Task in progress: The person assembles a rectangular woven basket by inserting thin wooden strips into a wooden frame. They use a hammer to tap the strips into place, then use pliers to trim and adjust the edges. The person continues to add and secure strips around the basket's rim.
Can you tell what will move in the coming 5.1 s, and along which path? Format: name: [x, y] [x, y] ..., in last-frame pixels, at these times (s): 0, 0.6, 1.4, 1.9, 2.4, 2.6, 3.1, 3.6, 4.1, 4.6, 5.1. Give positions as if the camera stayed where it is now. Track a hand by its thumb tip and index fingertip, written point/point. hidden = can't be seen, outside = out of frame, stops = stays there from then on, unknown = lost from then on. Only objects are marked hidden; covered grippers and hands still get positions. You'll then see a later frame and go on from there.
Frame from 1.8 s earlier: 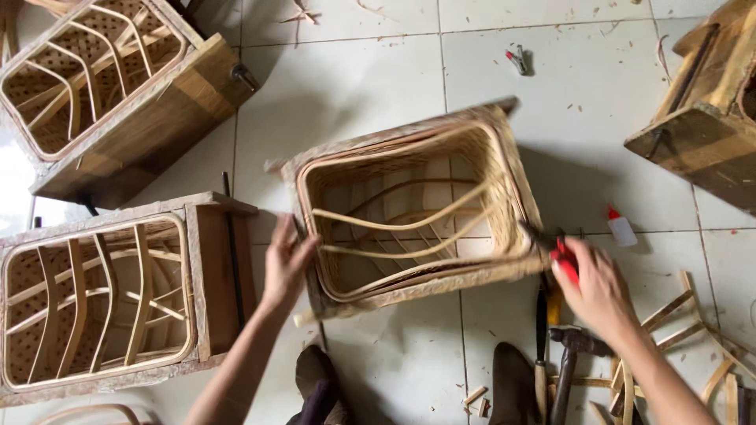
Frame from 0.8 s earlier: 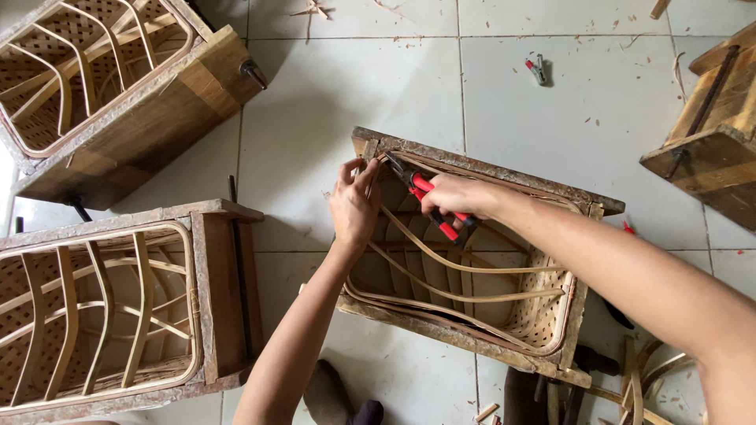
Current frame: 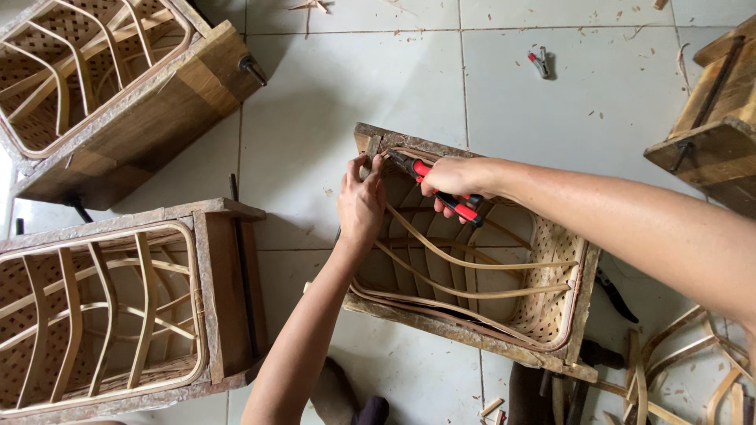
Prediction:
red-handled pliers: [430, 181] [412, 267] [403, 276] [400, 279] [399, 282] [404, 283] [407, 257] [406, 259] [419, 237] [412, 240] [412, 238]
left hand: [378, 184]/[378, 157] [357, 289]/[340, 239] [362, 283]/[343, 237] [363, 284]/[343, 238] [362, 284]/[342, 239] [360, 286]/[342, 239] [364, 257]/[347, 222] [361, 258]/[347, 225] [368, 228]/[354, 202] stops
right hand: [429, 191]/[435, 198] [443, 278]/[436, 269] [435, 289]/[429, 283] [425, 294]/[422, 278] [423, 293]/[418, 274] [425, 299]/[424, 285] [420, 275]/[428, 269] [416, 273]/[423, 263] [426, 256]/[438, 254] [415, 258]/[434, 258] [415, 251]/[427, 245]

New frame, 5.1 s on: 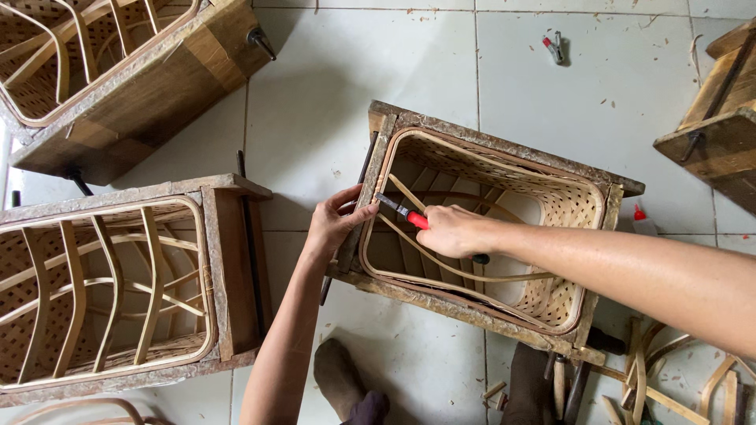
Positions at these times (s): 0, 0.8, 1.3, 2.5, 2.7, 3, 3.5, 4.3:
wooden frame with woven basket: [478, 230] [477, 233] [458, 235] [442, 266] stops
red-handled pliers: [422, 222] [640, 311] [590, 396] [600, 424] stops
left hand: [375, 209]/[363, 186] [432, 308]/[438, 273] [444, 297]/[444, 286] [454, 341]/[465, 328] [452, 343]/[460, 329] [457, 345]/[463, 327] [453, 343]/[462, 328] [456, 365]/[465, 321]
right hand: [423, 235]/[434, 230] [615, 310]/[602, 286] [568, 392]/[600, 389] [487, 349]/[482, 338] [485, 351]/[478, 340] [484, 353]/[479, 343] [490, 350]/[477, 340] [498, 379]/[495, 331]

